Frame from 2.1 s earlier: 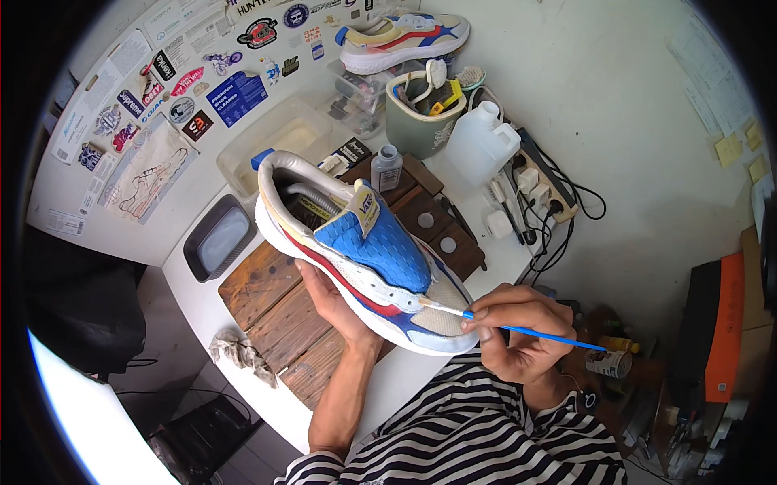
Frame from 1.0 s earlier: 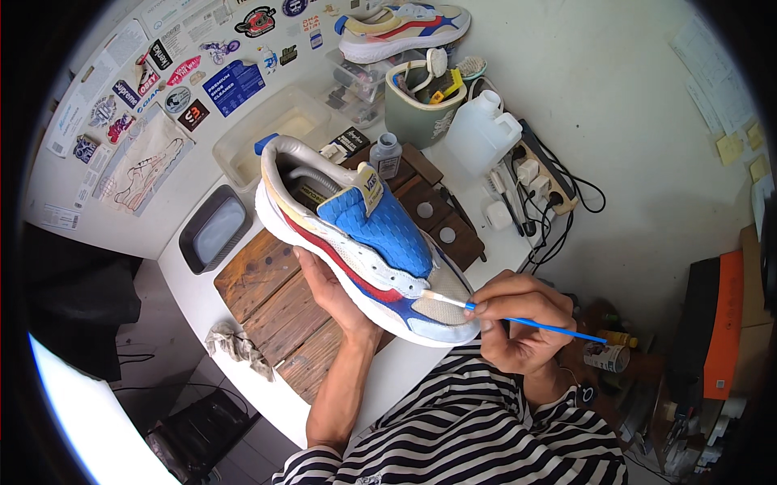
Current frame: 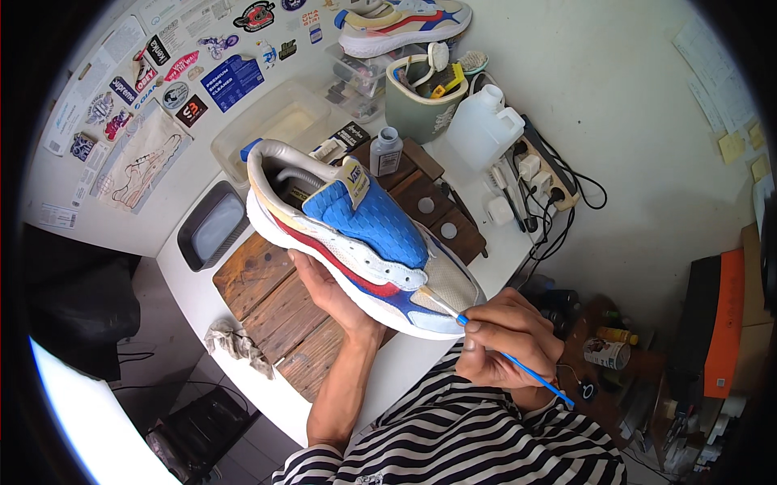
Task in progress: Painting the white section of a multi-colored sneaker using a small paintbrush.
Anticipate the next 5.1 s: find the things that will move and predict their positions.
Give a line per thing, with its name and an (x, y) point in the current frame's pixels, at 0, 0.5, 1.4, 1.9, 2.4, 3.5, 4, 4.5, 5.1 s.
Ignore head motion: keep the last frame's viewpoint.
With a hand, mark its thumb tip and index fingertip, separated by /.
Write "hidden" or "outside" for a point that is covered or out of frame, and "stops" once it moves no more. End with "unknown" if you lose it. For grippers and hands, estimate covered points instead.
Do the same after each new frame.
multi-colored sneaker: (353, 242) (355, 242) (359, 240) (359, 240) (358, 241) (350, 236) (329, 232) (307, 229) (250, 232)
small blue paintbrush: (497, 348) (504, 342) (512, 330) (516, 328) (515, 338) (502, 325) (499, 327) (525, 287) (427, 232)
right hand: (464, 330)/(473, 321) (476, 322)/(487, 314) (477, 316)/(483, 309) (478, 316)/(487, 308) (477, 324)/(485, 315) (466, 312)/(473, 301) (469, 310)/(478, 304) (487, 285)/(504, 269) (407, 237)/(404, 223)

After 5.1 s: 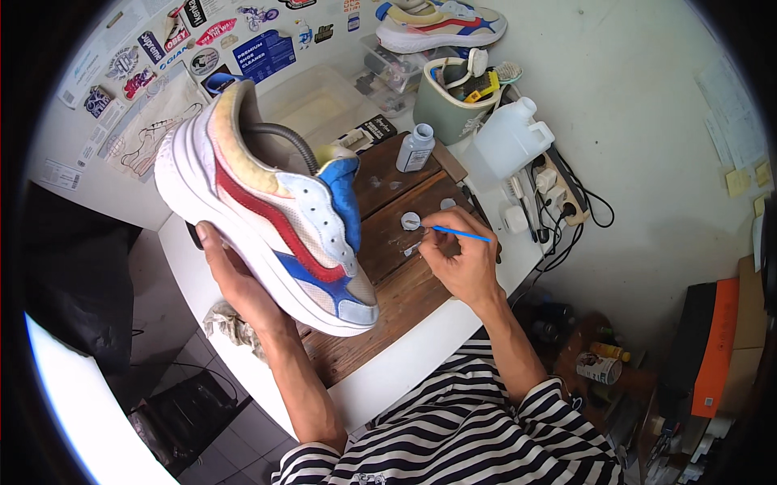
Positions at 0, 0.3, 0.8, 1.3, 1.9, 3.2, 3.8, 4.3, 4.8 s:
multi-colored sneaker: (272, 212) (289, 208) (311, 206) (377, 218) (390, 222) (387, 223) (385, 225) (361, 216) (306, 210)
small blue paintbrush: (450, 232) (445, 229) (499, 261) (536, 341) (528, 339) (528, 337) (526, 332) (540, 302) (456, 234)
left hand: (194, 230)/(216, 194) (217, 219)/(241, 189) (241, 216)/(260, 189) (309, 226)/(319, 196) (322, 228)/(330, 198) (318, 227)/(328, 196) (318, 230)/(326, 198) (291, 222)/(302, 192) (234, 219)/(258, 187)
right hand: (429, 235)/(429, 221) (427, 233)/(426, 221) (477, 254)/(480, 245) (520, 332)/(531, 322) (507, 324)/(517, 315) (507, 320)/(518, 311) (506, 320)/(517, 310) (514, 286)/(523, 276) (434, 234)/(436, 222)

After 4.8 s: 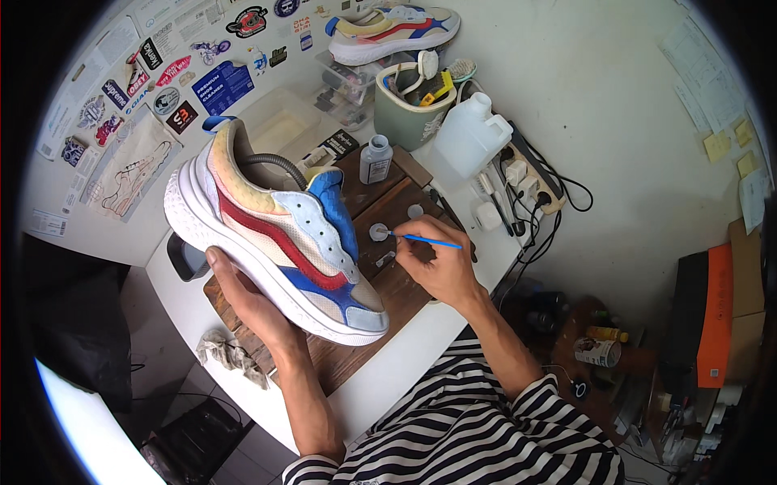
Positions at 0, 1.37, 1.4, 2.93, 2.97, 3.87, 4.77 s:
multi-colored sneaker: (273, 235) (268, 248) (268, 248) (297, 259) stops
small blue paintbrush: (424, 240) (418, 242) (418, 242) (458, 325) stops
left hand: (207, 252)/(228, 218) (201, 296)/(206, 268) (203, 295)/(205, 269) (232, 301)/(250, 259) stops
right hand: (402, 242)/(403, 231) (400, 246)/(400, 234) (400, 247)/(400, 234) (429, 319)/(445, 309) (431, 319)/(447, 309) (421, 321)/(431, 313) (427, 318)/(440, 313)

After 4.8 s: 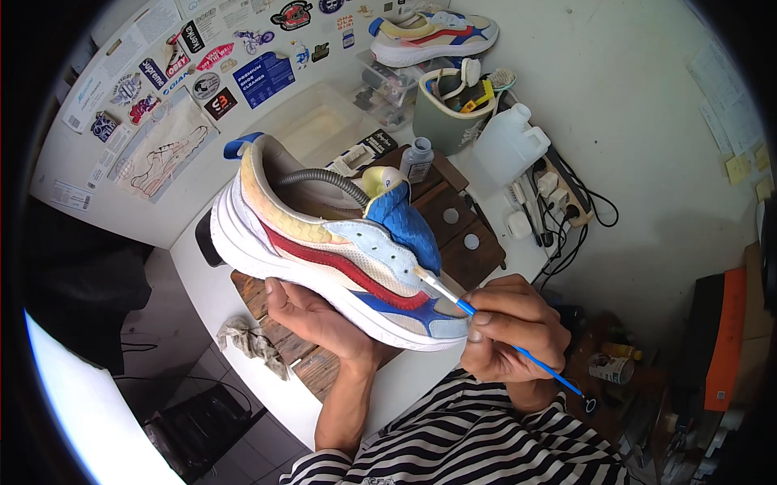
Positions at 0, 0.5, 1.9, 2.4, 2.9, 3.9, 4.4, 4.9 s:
multi-colored sneaker: (334, 251) (333, 250) (361, 251) (357, 251) (302, 241) (324, 242) (342, 241) (343, 241)
small blue paintbrush: (498, 331) (500, 326) (536, 301) (537, 300) (474, 222) (532, 246) (515, 279) (517, 281)
left hand: (263, 291)/(280, 250) (260, 293)/(279, 252) (278, 252)/(310, 222) (278, 252)/(300, 225) (225, 255)/(256, 222) (249, 244)/(279, 216) (264, 243)/(294, 215) unknown
right hand: (467, 317)/(482, 312) (476, 316)/(494, 309) (508, 306)/(514, 298) (513, 305)/(520, 296) (455, 228)/(460, 223) (518, 244)/(515, 232) (493, 277)/(494, 261) (490, 279)/(493, 264)

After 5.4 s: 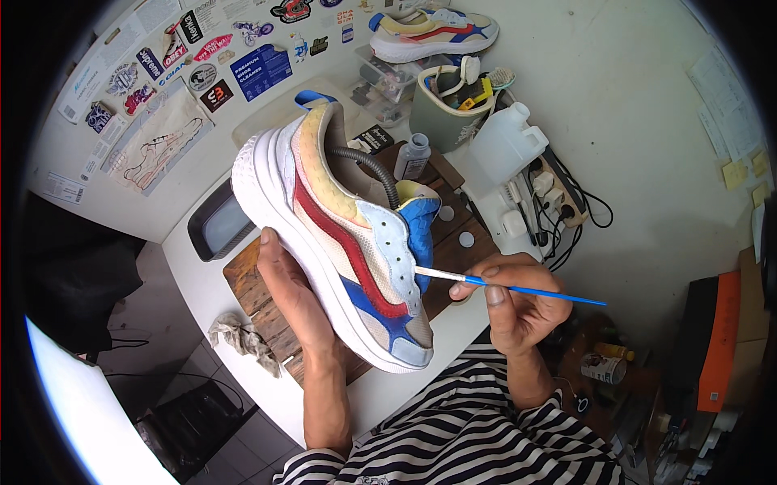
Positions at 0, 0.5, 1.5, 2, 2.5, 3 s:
small blue paintbrush: (510, 287) (517, 286) (519, 286) (524, 279) (517, 298) (512, 300)
left hand: (258, 237)/(289, 210) (262, 237)/(291, 211) (264, 236)/(302, 211) (265, 236)/(306, 209) (265, 235)/(298, 211) (260, 237)/(289, 210)
right hand: (483, 284)/(487, 271) (485, 283)/(494, 267) (483, 274)/(496, 261) (502, 266)/(507, 253) (489, 293)/(498, 280) (481, 298)/(489, 282)

